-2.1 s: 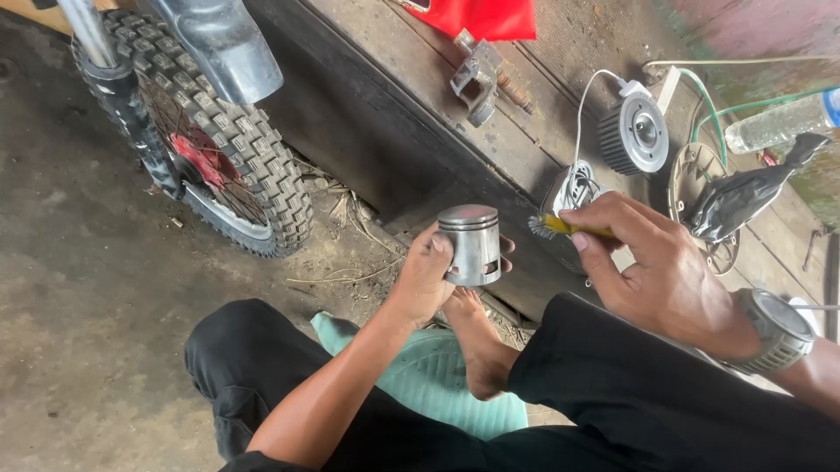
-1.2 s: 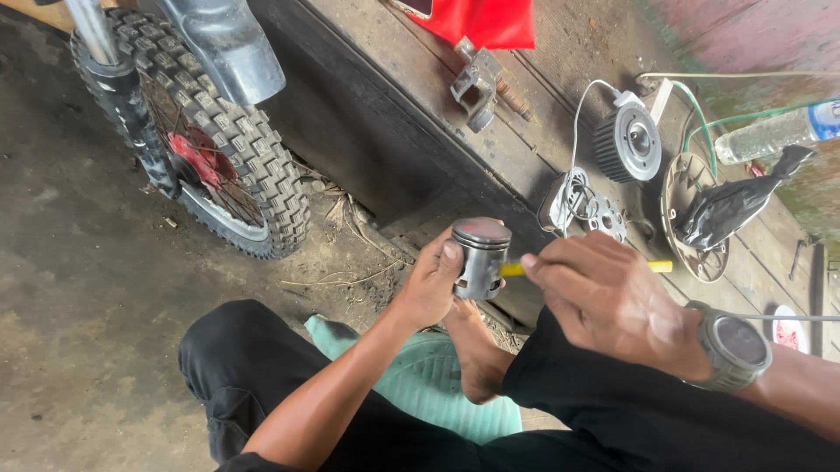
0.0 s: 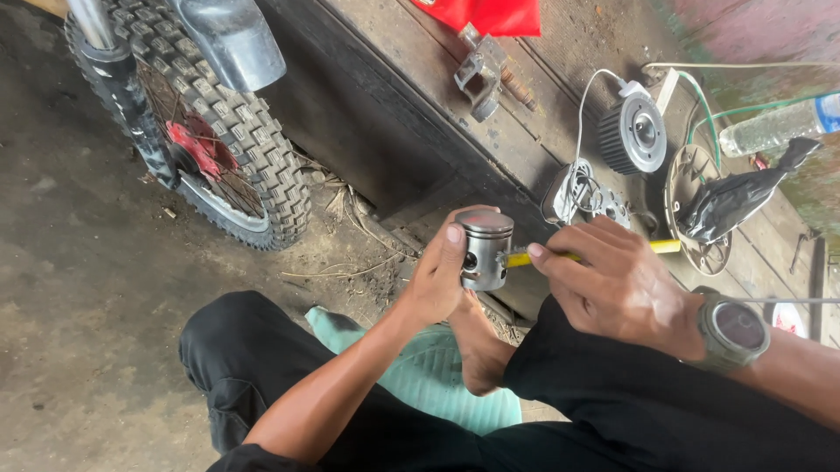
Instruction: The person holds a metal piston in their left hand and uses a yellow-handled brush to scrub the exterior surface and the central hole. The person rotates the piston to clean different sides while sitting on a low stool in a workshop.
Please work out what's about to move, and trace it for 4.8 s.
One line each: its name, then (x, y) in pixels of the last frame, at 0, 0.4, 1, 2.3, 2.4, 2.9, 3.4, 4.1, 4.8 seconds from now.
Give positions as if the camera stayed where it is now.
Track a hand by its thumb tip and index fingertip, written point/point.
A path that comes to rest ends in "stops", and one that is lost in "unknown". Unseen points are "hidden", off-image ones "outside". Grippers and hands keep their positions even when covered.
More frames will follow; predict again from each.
yellow-handled brush: (584, 254) (580, 259) (586, 249) (584, 250) (584, 251) (570, 264) (580, 253) (587, 247) (582, 255)
left hand: (453, 228)/(495, 213) (461, 240)/(502, 222) (450, 232)/(486, 209) (447, 233)/(479, 210) (446, 231)/(477, 210) (456, 238)/(492, 216) (439, 227)/(480, 210) (441, 223)/(487, 214) (442, 223)/(494, 222)
right hand: (553, 256)/(539, 258) (544, 264)/(535, 265) (547, 249)/(542, 255) (549, 255)/(538, 255) (546, 254)/(541, 256) (532, 273)/(520, 270) (546, 260)/(533, 258) (552, 253)/(539, 253) (525, 271)/(539, 273)

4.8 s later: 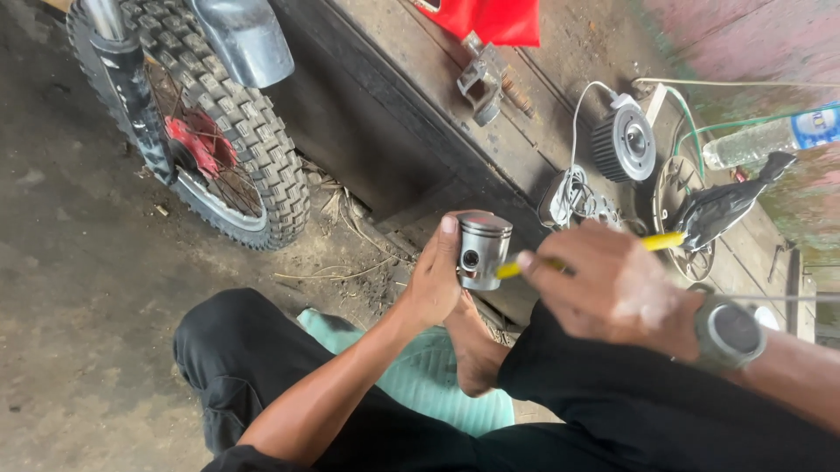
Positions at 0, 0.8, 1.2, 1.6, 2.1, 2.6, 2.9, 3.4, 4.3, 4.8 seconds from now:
yellow-handled brush: (581, 257) (573, 263) (583, 248) (575, 258) (572, 256) (577, 252) (580, 251) (561, 269) (569, 259) (580, 249)
left hand: (448, 222)/(496, 223) (452, 221)/(497, 228) (447, 223)/(492, 223) (451, 227)/(488, 223) (455, 228)/(487, 217) (456, 222)/(483, 209) (449, 221)/(479, 207) (463, 224)/(485, 211) (453, 230)/(481, 217) (444, 236)/(482, 218)
right hand: (526, 272)/(539, 274) (523, 280)/(520, 270) (547, 258)/(531, 257) (529, 269)/(525, 267) (523, 265)/(534, 279) (536, 261)/(543, 279) (538, 258)/(547, 274) (514, 279)/(525, 295) (526, 268)/(530, 282) (539, 258)/(543, 272)

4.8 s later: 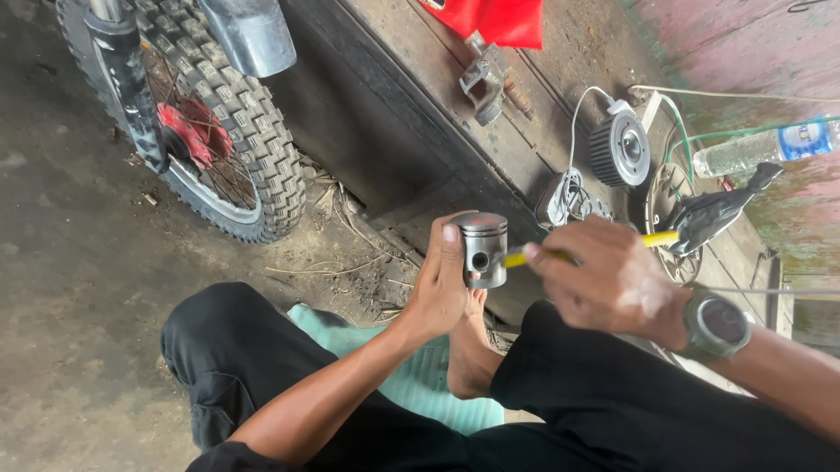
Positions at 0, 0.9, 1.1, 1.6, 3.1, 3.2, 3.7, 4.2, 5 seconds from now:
metal piston: (483, 250) (489, 261) (473, 252) (469, 240) (541, 254) (541, 248) (544, 268) (534, 269) (530, 275)
yellow-handled brush: (581, 250) (552, 285) (551, 316) (559, 294) (627, 210) (634, 209) (689, 201) (644, 196) (583, 210)
white cable: (566, 195) (566, 195) (566, 195) (566, 195) (566, 195) (566, 195) (566, 195) (566, 195) (557, 172)
left hand: (448, 234)/(485, 217) (460, 245)/(490, 226) (429, 232)/(484, 216) (432, 218)/(476, 208) (518, 235)/(538, 212) (517, 228)/(541, 208) (511, 249)/(550, 227) (503, 245)/(537, 223) (502, 252)/(533, 230)
right hand: (540, 258)/(544, 273) (506, 297)/(518, 310) (523, 351)/(510, 351) (539, 317)/(525, 315) (638, 215)/(636, 212) (645, 214)/(643, 210) (701, 206)/(689, 209) (633, 212)/(627, 187) (547, 216)/(559, 203)

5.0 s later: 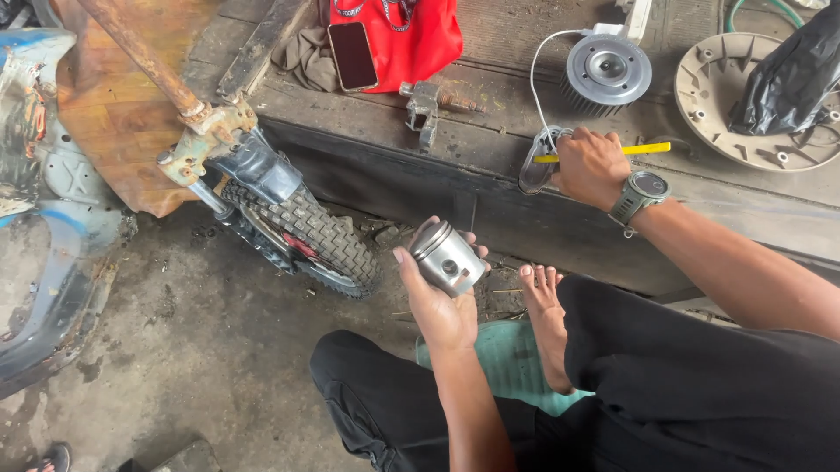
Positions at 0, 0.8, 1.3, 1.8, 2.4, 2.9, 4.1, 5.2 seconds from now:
yellow-handled brush: (597, 153) (616, 139) (611, 135) (617, 126) (613, 125) (601, 121) (665, 114) (504, 238)
white cable: (549, 134) (563, 121) (570, 111) (573, 106) (571, 103) (560, 101) (600, 110) (618, 176)
left hand: (397, 252)/(438, 220) (386, 252)/(429, 222) (389, 250)/(432, 219) (395, 249)/(437, 219) (397, 248)/(438, 220) (396, 248)/(436, 220) (389, 251)/(432, 222) (396, 261)/(422, 240)
right hand: (558, 179)/(569, 160) (586, 142)/(581, 129) (562, 158)/(569, 135) (583, 141)/(575, 127) (582, 136)/(578, 128) (567, 129)/(562, 128) (633, 136)/(628, 133) (490, 249)/(486, 241)

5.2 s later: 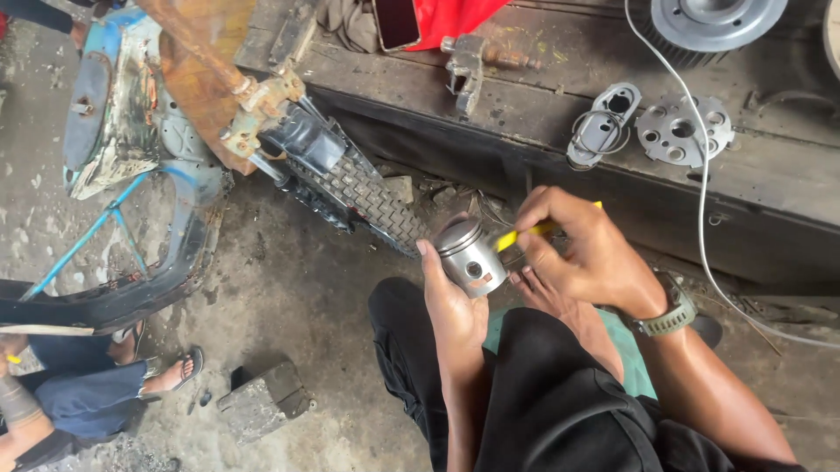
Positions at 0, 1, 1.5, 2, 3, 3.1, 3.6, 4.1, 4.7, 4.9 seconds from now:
metal piston: (470, 257) (457, 264) (456, 265) (459, 266) (462, 268) (461, 268) (454, 267) stops
yellow-handled brush: (541, 228) (536, 231) (530, 243) (530, 249) (539, 241) (543, 240) (537, 244) (535, 255) (537, 261) (545, 247)
left hand: (418, 238)/(450, 215) (404, 250)/(448, 220) (402, 251)/(448, 222) (406, 251)/(452, 224) (411, 249)/(457, 227) (411, 251)/(456, 226) (402, 254)/(446, 230) stops
right hand: (523, 239)/(520, 229) (513, 247)/(515, 239) (504, 263)/(503, 265) (503, 263)/(505, 262) (509, 259)/(512, 257) (517, 252)/(519, 252) (506, 265)/(508, 263) (505, 278)/(509, 287) (509, 284)/(510, 294) (518, 265)/(522, 275)

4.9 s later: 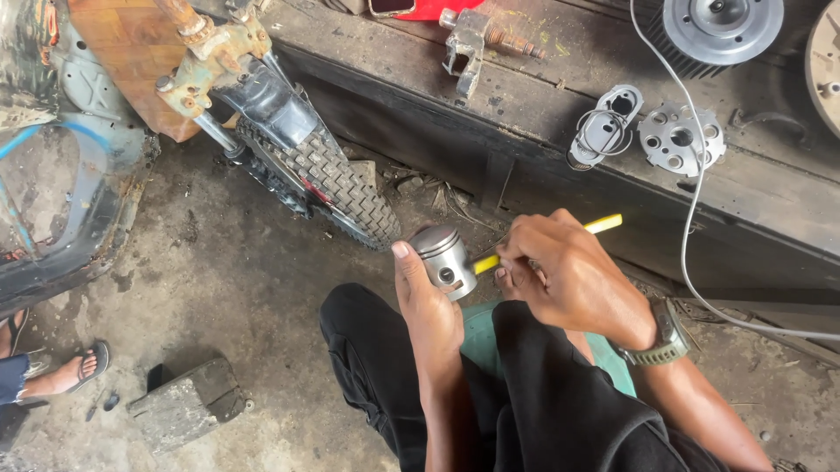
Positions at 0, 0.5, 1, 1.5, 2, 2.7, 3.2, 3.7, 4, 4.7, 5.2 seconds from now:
yellow-handled brush: (539, 246) (537, 245) (532, 249) (528, 252) (522, 261) (544, 244) (569, 229) (546, 239) (545, 241) (524, 257) (536, 248)
left hand: (392, 248)/(431, 229) (390, 262)/(422, 240) (393, 257)/(425, 235) (398, 253)/(429, 231) (403, 249)/(430, 225) (399, 258)/(426, 237) (391, 250)/(433, 222) (401, 248)/(426, 218) (407, 250)/(436, 222) (415, 245)/(445, 234) (412, 243)/(440, 233)
right hand: (511, 264)/(515, 274) (511, 261)/(512, 268) (502, 271)/(507, 273) (497, 276)/(500, 281) (494, 283)/(494, 290) (514, 260)/(520, 266) (535, 247)/(536, 242) (506, 256)/(510, 251) (501, 263)/(518, 261) (476, 283)/(499, 291) (487, 277)/(504, 275)

